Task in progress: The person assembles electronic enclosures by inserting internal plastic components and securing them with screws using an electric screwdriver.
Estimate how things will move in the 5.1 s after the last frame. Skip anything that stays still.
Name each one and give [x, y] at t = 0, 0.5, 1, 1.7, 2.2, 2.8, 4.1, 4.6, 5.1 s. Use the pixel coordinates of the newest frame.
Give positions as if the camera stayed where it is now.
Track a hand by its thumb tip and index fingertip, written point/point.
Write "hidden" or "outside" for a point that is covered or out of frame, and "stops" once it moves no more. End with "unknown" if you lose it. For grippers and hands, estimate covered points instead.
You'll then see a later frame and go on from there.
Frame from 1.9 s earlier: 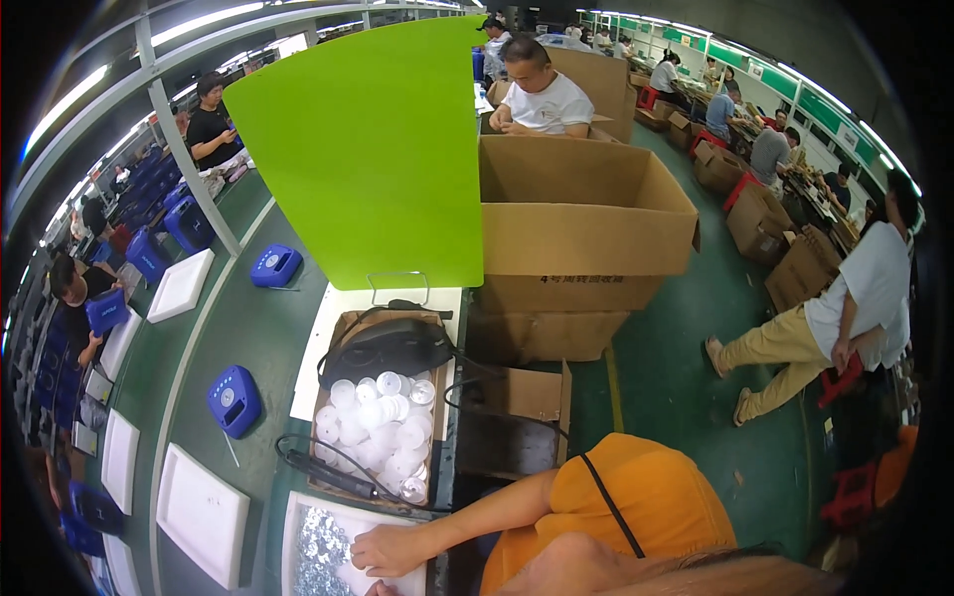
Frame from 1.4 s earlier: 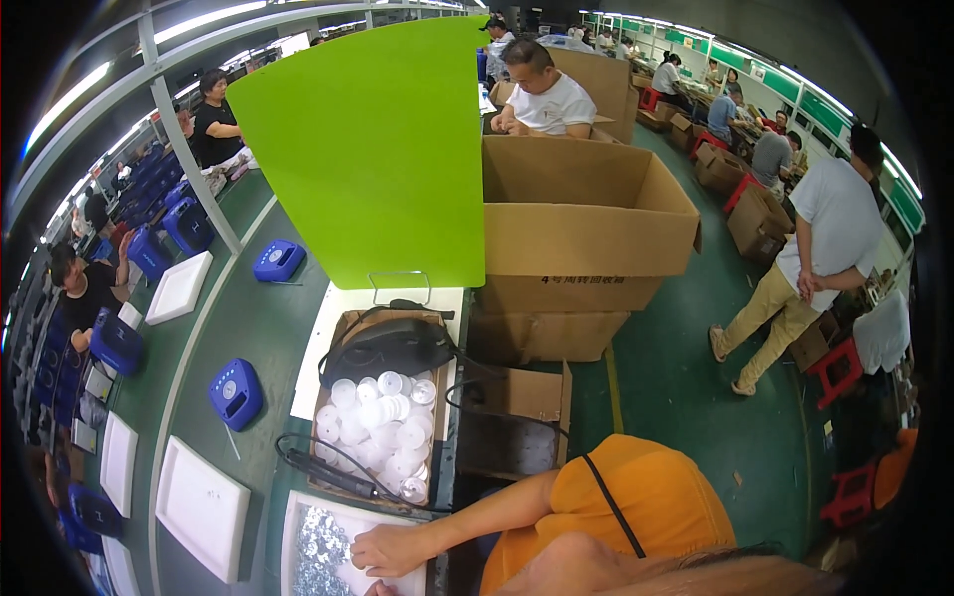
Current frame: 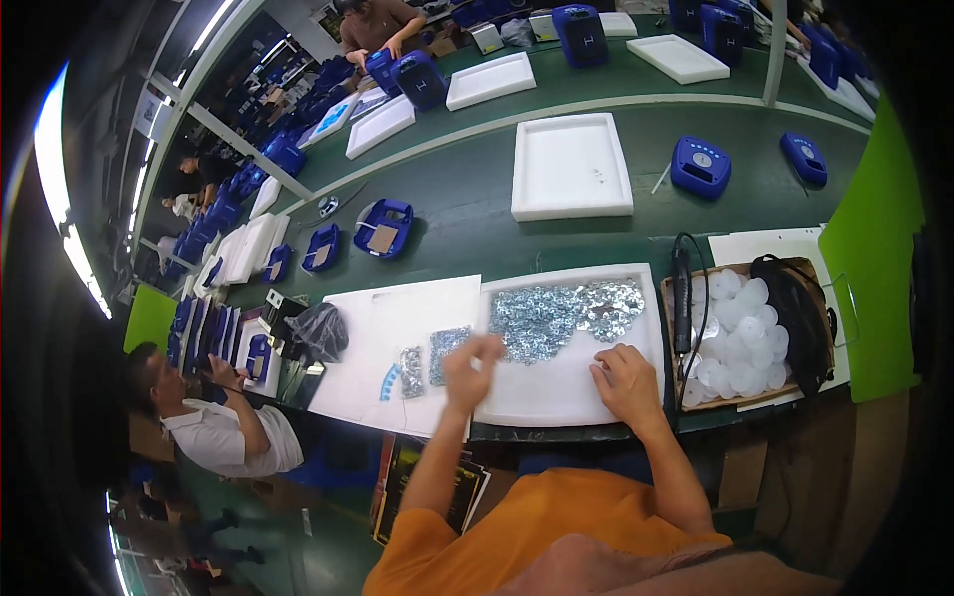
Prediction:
blue plastic enclosure shell: [385, 229] [388, 231] [397, 226] [479, 456] [531, 409] [576, 361] stops
left hand: [492, 344]/[498, 338] [398, 272]/[391, 249] [410, 255]/[403, 243] [495, 430]/[498, 417] [443, 374]/[497, 390] [507, 365]/[509, 361] [497, 346]/[496, 342] [515, 368]/[515, 365] [515, 378]/[516, 374]
right hand: [595, 369]/[600, 362] [599, 370]/[602, 362] [598, 366]/[602, 359] [549, 440]/[541, 404] [586, 408]/[592, 378] [615, 352]/[627, 353] [699, 382]/[704, 377] [604, 378]/[607, 371] [621, 354]/[623, 346]

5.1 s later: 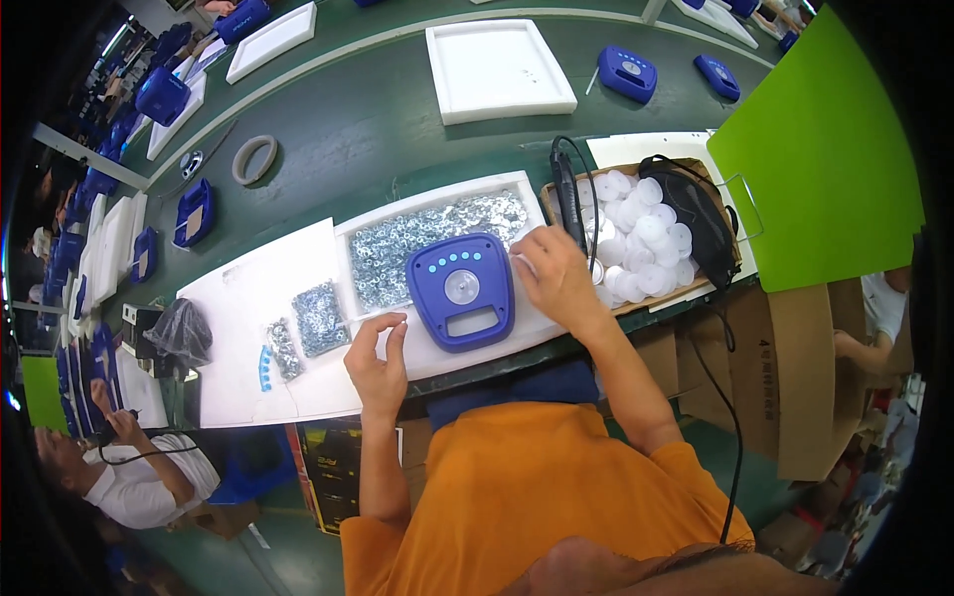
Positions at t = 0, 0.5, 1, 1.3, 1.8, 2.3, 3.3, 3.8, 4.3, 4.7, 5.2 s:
right hand: [512, 272]/[513, 264] [516, 246]/[520, 240] [521, 241]/[525, 238] [528, 236]/[532, 233] [492, 268]/[493, 262] [483, 298]/[471, 287] [509, 290]/[510, 285] [481, 321]/[473, 298] [474, 349]/[470, 312] stops

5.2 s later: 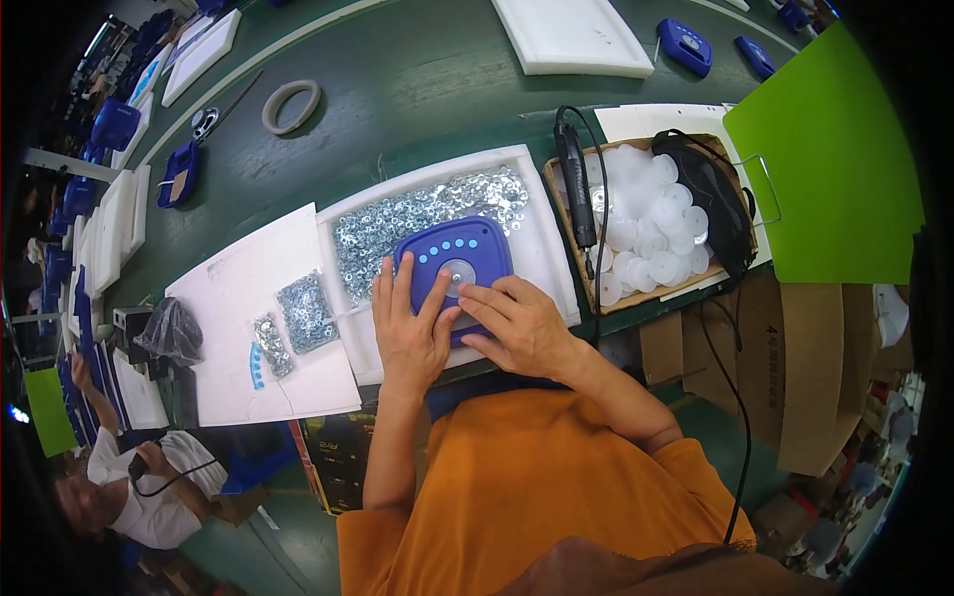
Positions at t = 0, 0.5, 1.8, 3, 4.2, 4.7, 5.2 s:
blue plastic enclosure shell: [455, 277] [454, 279] [446, 290] [423, 296] [416, 304] [435, 299] [451, 300]
black electric screwdriver: [575, 189] [575, 189] [622, 212] [481, 235] [460, 240] [571, 199] [595, 185]
translucent white plastic disc: [456, 276] [454, 277] [445, 286] [429, 291] hidden [433, 294] [451, 297]
left hand: [454, 305]/[448, 272] [457, 308]/[447, 286] [468, 303]/[456, 282] [470, 302]/[456, 282] [465, 300]/[458, 279] [460, 299]/[456, 280] [456, 314]/[450, 297]
right hand: [472, 340]/[464, 301] [484, 309]/[481, 274] [572, 225]/[588, 156] [421, 262]/[440, 228] [408, 276]/[428, 247] [518, 204]/[528, 168] [573, 181]/[595, 160]

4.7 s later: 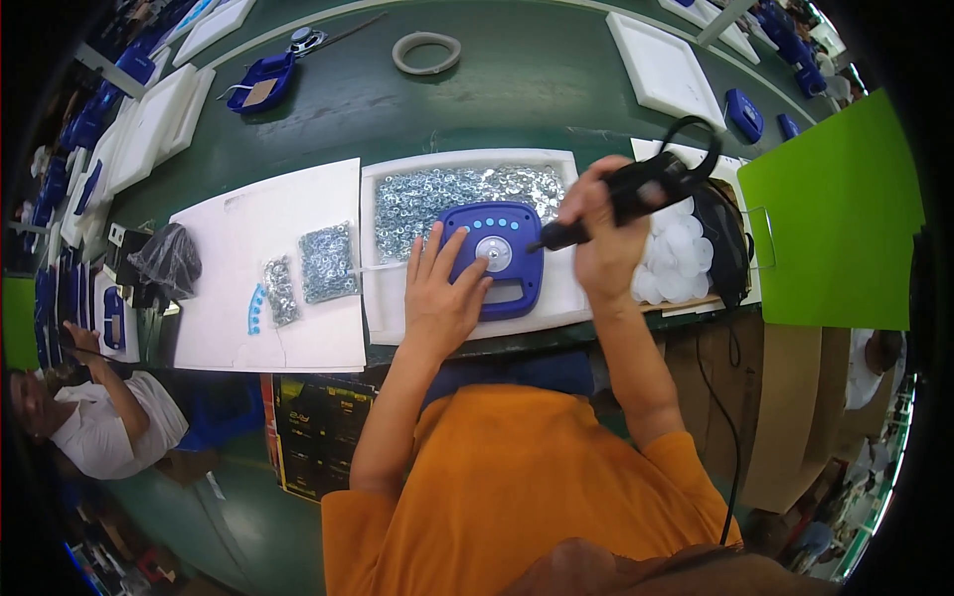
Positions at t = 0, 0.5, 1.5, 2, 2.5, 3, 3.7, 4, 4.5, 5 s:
blue plastic enclosure shell: [492, 259] [527, 259] [550, 94] [544, 27] stops
blue plastic enclosure shell: [262, 83] [262, 83] [262, 83] [262, 83] [295, 75] [323, 114] [482, 265] stops
black electric screwdriver: [626, 198] [622, 204] [616, 216] stops
translucent white plastic disc: [493, 253] [531, 255] [549, 86] [544, 17] stops
left hand: [485, 281]/[485, 261] [478, 294]/[476, 276] [486, 156]/[484, 140] [365, 101]/[351, 73] [296, 119]/[293, 98] [284, 122]/[289, 122] [359, 213]/[412, 213] [405, 260]/[407, 260] [391, 242]/[393, 237] [392, 240]/[397, 235]
right hand: [580, 193]/[591, 167] [604, 196]/[624, 184] [533, 279]/[539, 274] [523, 284]/[528, 283] [522, 285]/[527, 285] [532, 278]/[537, 269] [522, 268]/[528, 239] [524, 259]/[531, 256] [531, 247]/[544, 252] [658, 244]/[649, 247]

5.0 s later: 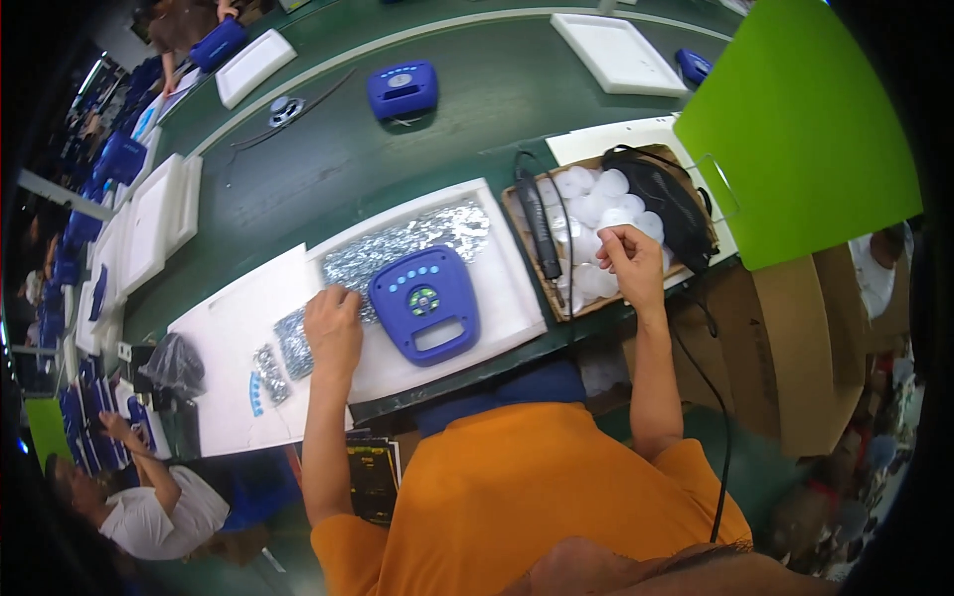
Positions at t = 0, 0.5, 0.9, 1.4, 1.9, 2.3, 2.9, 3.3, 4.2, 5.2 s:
translucent white plastic disc: hidden hidden hidden hidden [611, 260] [564, 255] [428, 300] stops
left hand: [352, 306]/[355, 300] [342, 300]/[340, 297] [341, 308]/[340, 306] [338, 322]/[340, 319] [338, 330]/[341, 329] [349, 331]/[350, 326] [393, 323]/[391, 320] [385, 324]/[384, 321] [405, 308]/[401, 305] [422, 322]/[422, 312]
right hand: [603, 233]/[597, 239] [609, 289]/[625, 272] [611, 283]/[626, 253] [611, 271]/[612, 265] [613, 263]/[619, 249] [576, 249]/[580, 241] [444, 269]/[446, 259] [495, 249]/[499, 242] [442, 303]/[437, 299] [469, 302]/[463, 293]

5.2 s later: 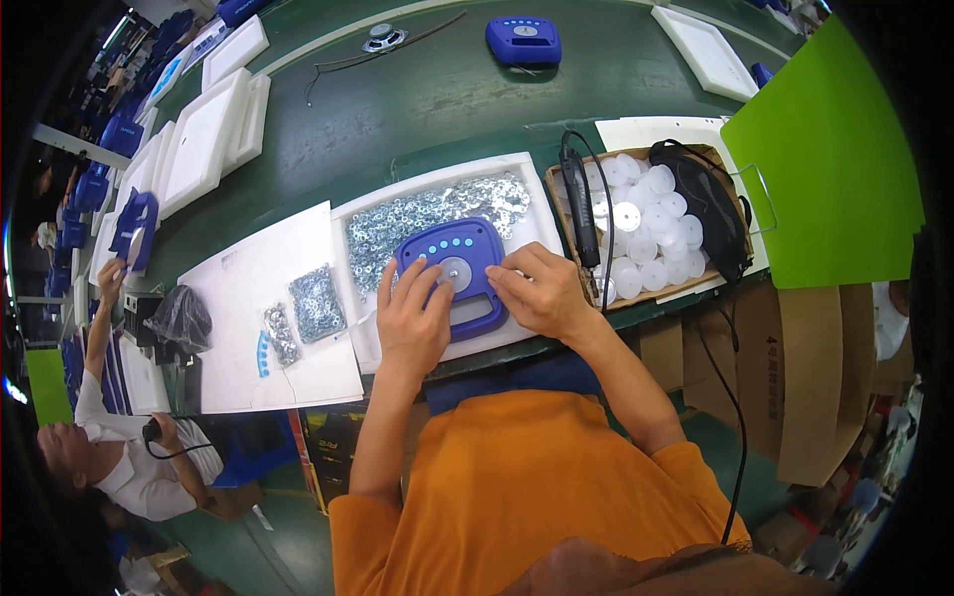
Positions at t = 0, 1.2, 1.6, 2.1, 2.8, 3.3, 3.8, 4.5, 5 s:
black electric screwdriver: [580, 210] [580, 210] [580, 210] [580, 210] [580, 210] [580, 210] [580, 210] [581, 198] [649, 197]
right hand: [499, 280]/[494, 271] [472, 311]/[463, 282] [465, 322]/[457, 288] [449, 333]/[445, 297] [457, 337]/[454, 298] [467, 328]/[463, 295] [467, 325]/[462, 292] [579, 211]/[599, 192] [646, 198]/[646, 171]

